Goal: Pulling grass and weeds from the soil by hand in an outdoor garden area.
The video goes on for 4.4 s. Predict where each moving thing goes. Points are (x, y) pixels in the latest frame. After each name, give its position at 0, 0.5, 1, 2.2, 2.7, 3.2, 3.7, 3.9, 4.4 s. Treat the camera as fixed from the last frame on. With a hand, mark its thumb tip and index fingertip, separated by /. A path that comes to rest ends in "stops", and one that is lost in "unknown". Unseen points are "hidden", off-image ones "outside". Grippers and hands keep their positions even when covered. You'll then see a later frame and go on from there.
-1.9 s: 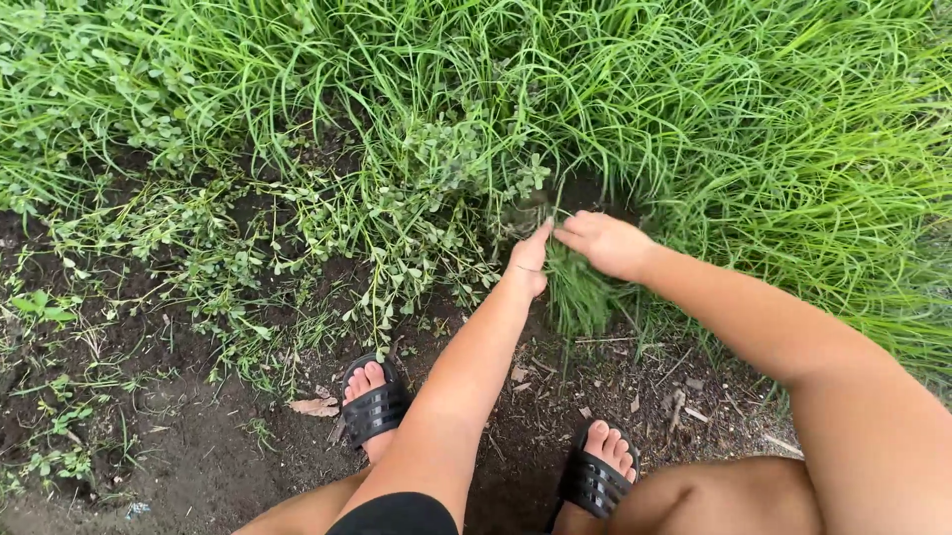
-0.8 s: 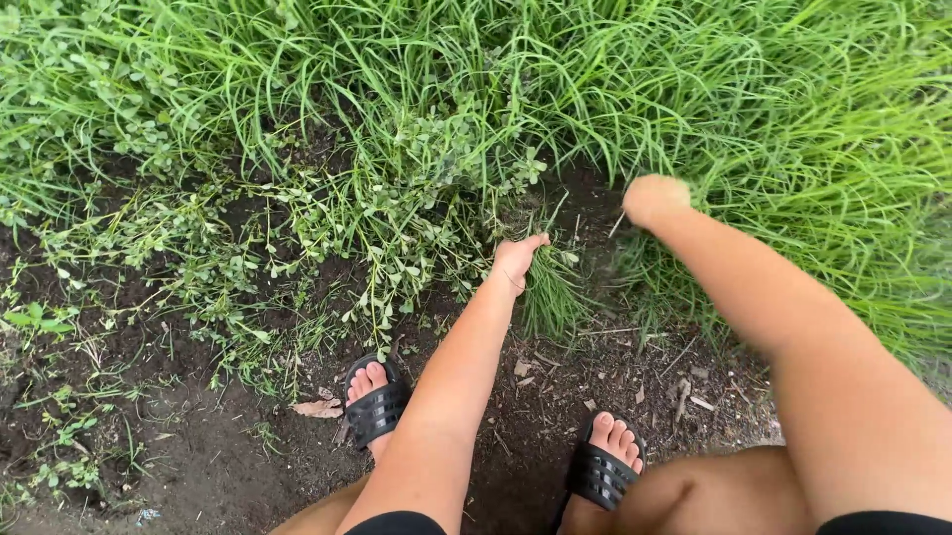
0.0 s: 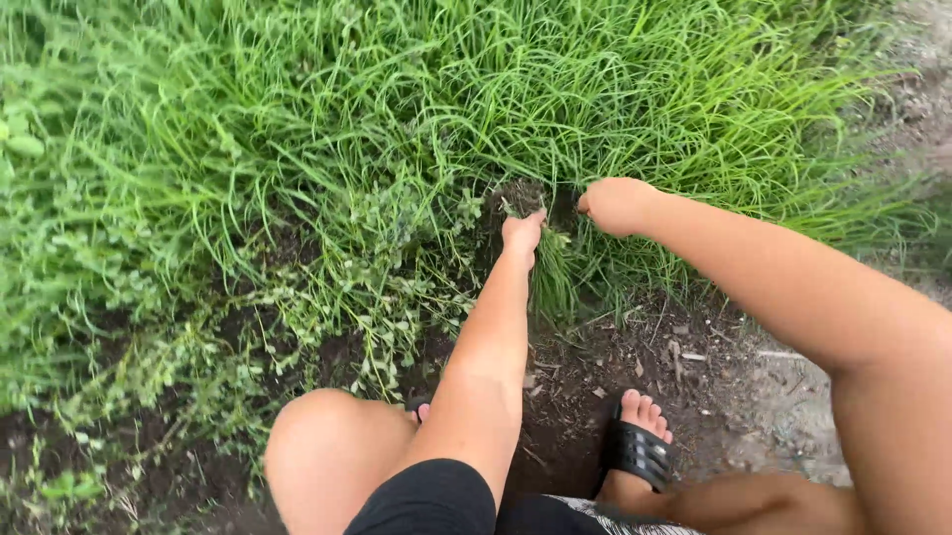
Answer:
bunch of grass with muddy roots: (541, 245) (547, 268) (549, 277) (549, 284) (542, 289) (553, 299) (560, 283) stops
left hand: (544, 212)/(541, 217) (550, 231)/(545, 232) (561, 241)/(557, 248) (555, 243)/(550, 256) (556, 250)/(554, 260) (571, 255)/(570, 264) (553, 239)/(552, 244) (565, 242)/(566, 247) (571, 245)/(568, 250)
right hand: (598, 218)/(581, 212) (597, 239)/(604, 232) (606, 252)/(613, 247) (604, 253)/(631, 251) (607, 281)/(610, 281) (619, 254)/(620, 264) (599, 231)/(597, 229) (614, 244)/(623, 236) (612, 247)/(614, 248)

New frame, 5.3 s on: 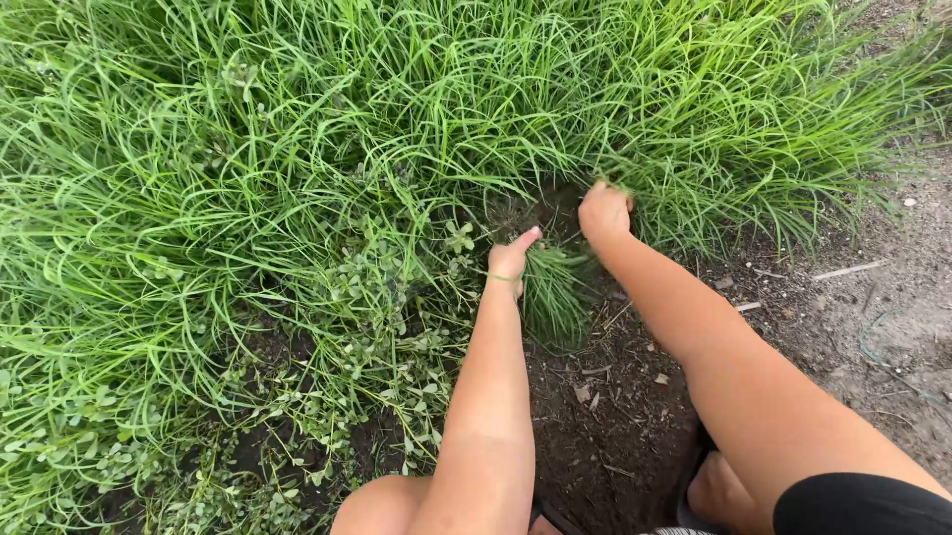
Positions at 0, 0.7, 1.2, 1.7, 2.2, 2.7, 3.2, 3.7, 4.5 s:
right hand: (595, 219)/(600, 205) (575, 205)/(579, 202) (540, 256)/(525, 248) (618, 222)/(627, 215) (635, 232)/(640, 224) (546, 242)/(549, 241) (620, 258)/(628, 254) (592, 225)/(599, 223) (579, 216)/(575, 205)

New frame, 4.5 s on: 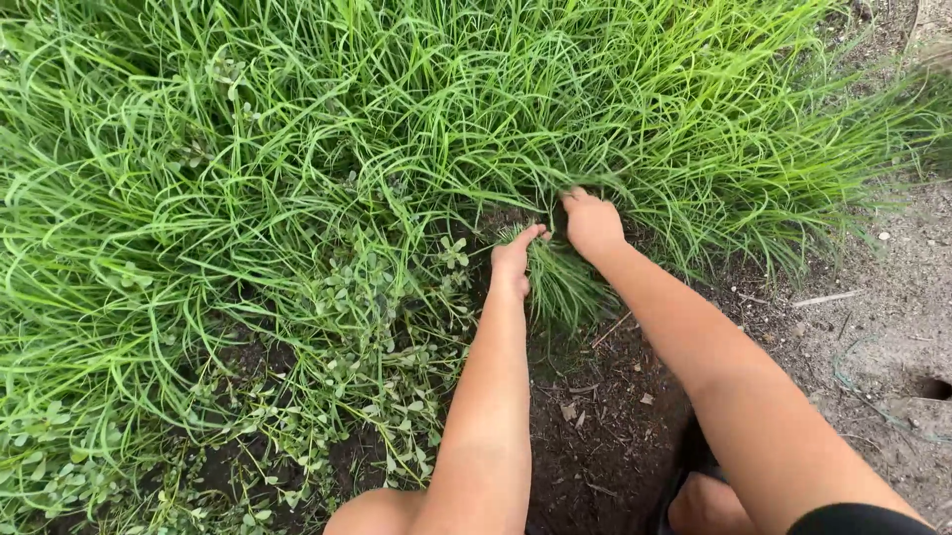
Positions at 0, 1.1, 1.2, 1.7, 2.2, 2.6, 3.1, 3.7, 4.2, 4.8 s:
left hand: (536, 227)/(542, 228) (538, 226)/(546, 227) (536, 225)/(545, 227) (540, 224)/(543, 229) (548, 226)/(548, 233) (545, 228)/(548, 241) (545, 224)/(548, 235) (543, 226)/(545, 233) (548, 235)/(537, 230) (556, 221)/(537, 229)
right hand: (571, 212)/(567, 201) (599, 204)/(601, 202) (598, 216)/(603, 213) (554, 223)/(555, 220) (585, 210)/(581, 191) (616, 196)/(628, 177) (628, 204)/(634, 195) (607, 237)/(611, 237) (584, 204)/(585, 187) (556, 236)/(552, 230)

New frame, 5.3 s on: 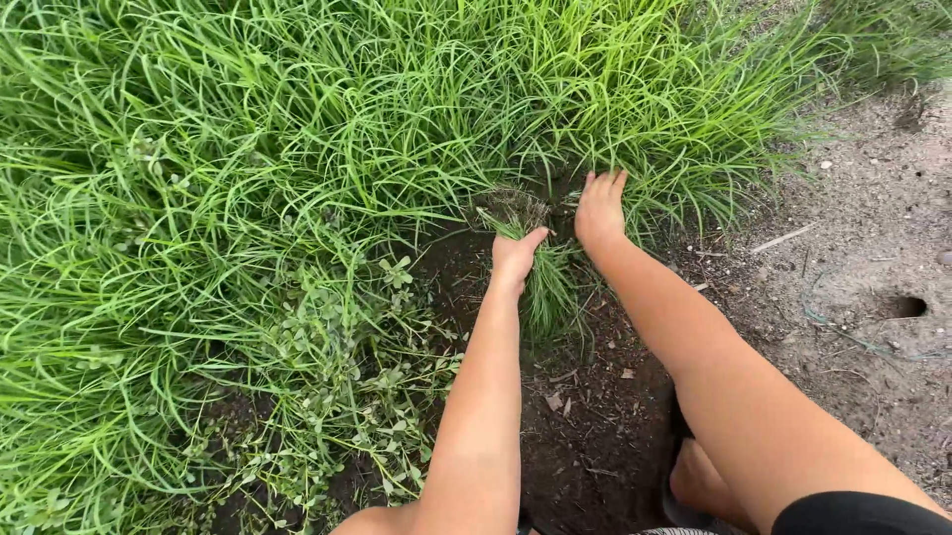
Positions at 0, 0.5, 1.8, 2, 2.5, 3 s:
left hand: (544, 231)/(529, 222) (544, 230)/(535, 225) (516, 223)/(513, 227) (521, 228)/(519, 234) (533, 230)/(513, 237) (530, 227)/(527, 222)
right hand: (587, 203)/(594, 169) (595, 218)/(597, 213) (573, 222)/(589, 185) (594, 221)/(614, 184) (595, 219)/(598, 219) (535, 220)/(544, 220)

